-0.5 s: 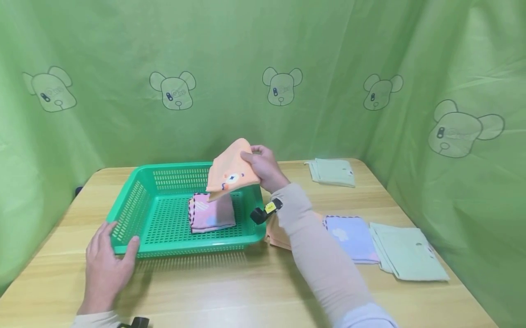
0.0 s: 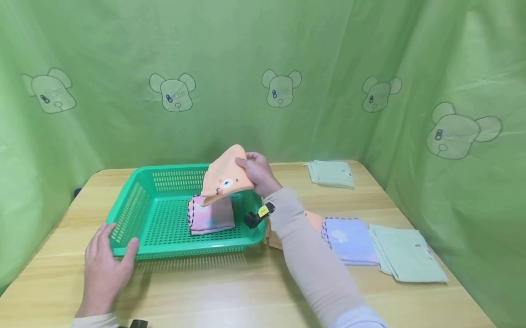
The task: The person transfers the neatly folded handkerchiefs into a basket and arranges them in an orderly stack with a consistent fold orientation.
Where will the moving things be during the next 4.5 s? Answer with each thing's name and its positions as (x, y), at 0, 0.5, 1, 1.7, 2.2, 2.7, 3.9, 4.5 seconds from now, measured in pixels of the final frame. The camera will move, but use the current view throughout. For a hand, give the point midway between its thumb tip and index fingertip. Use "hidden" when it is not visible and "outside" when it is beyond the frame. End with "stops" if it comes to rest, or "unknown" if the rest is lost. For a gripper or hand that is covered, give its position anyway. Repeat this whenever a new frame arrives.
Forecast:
folded orange handkerchief: (226, 176) (222, 179) (217, 182) (209, 191) (207, 201) (210, 207) stops
right hand: (251, 158) (247, 162) (242, 167) (234, 176) (232, 189) (240, 199) stops

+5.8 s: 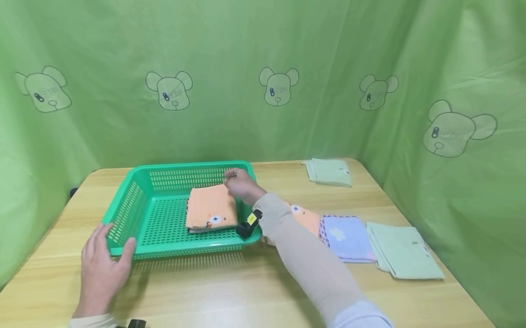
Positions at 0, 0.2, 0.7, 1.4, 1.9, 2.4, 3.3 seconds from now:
right hand: (238, 177) (238, 174) (250, 164) (288, 159) (322, 163) (339, 171) (336, 179)

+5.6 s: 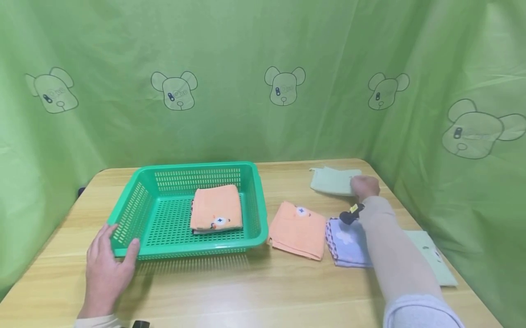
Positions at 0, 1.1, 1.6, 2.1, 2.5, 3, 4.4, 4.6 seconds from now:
folded light green handkerchief: (336, 181) (335, 176) (334, 173) (334, 170) (332, 166) (329, 162) (319, 157) (317, 157)
right hand: (365, 180) (361, 170) (360, 165) (359, 162) (356, 160) (352, 156) (341, 149) (340, 149)

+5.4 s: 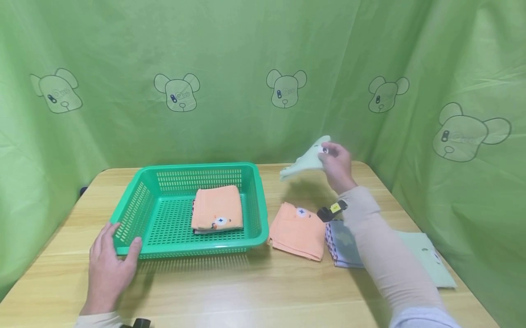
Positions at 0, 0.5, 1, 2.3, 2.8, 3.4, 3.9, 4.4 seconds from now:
folded light green handkerchief: (309, 159) (302, 159) (296, 158) (278, 159) (269, 159) (258, 159) (251, 158) (243, 159)
right hand: (332, 150) (326, 148) (320, 148) (301, 149) (293, 148) (282, 144) (275, 143) (267, 144)

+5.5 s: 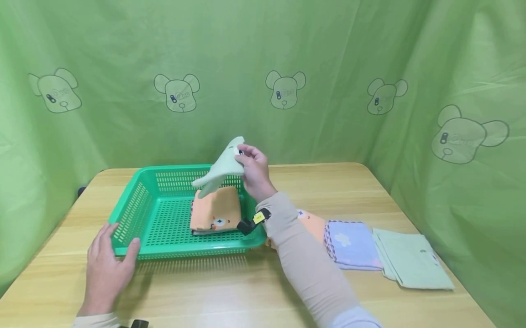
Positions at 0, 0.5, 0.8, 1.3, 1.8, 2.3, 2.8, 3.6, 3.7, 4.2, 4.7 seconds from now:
folded light green handkerchief: (224, 167) (216, 171) (212, 175) (205, 180) (197, 186) (206, 196) (212, 201) (215, 205) stops
right hand: (248, 151) (241, 156) (236, 160) (228, 165) (223, 172) (232, 182) (239, 185) (240, 191) (240, 191) (241, 186) (243, 183)

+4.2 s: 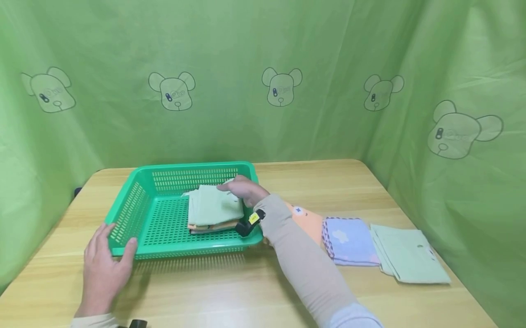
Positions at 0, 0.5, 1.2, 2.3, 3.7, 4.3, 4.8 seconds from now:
folded orange handkerchief: (308, 222) (308, 222) (308, 222) (308, 222) (293, 228) (290, 215) (289, 204)
right hand: (238, 184) (240, 181) (243, 174) (294, 177) (312, 212) (313, 199) (321, 196)

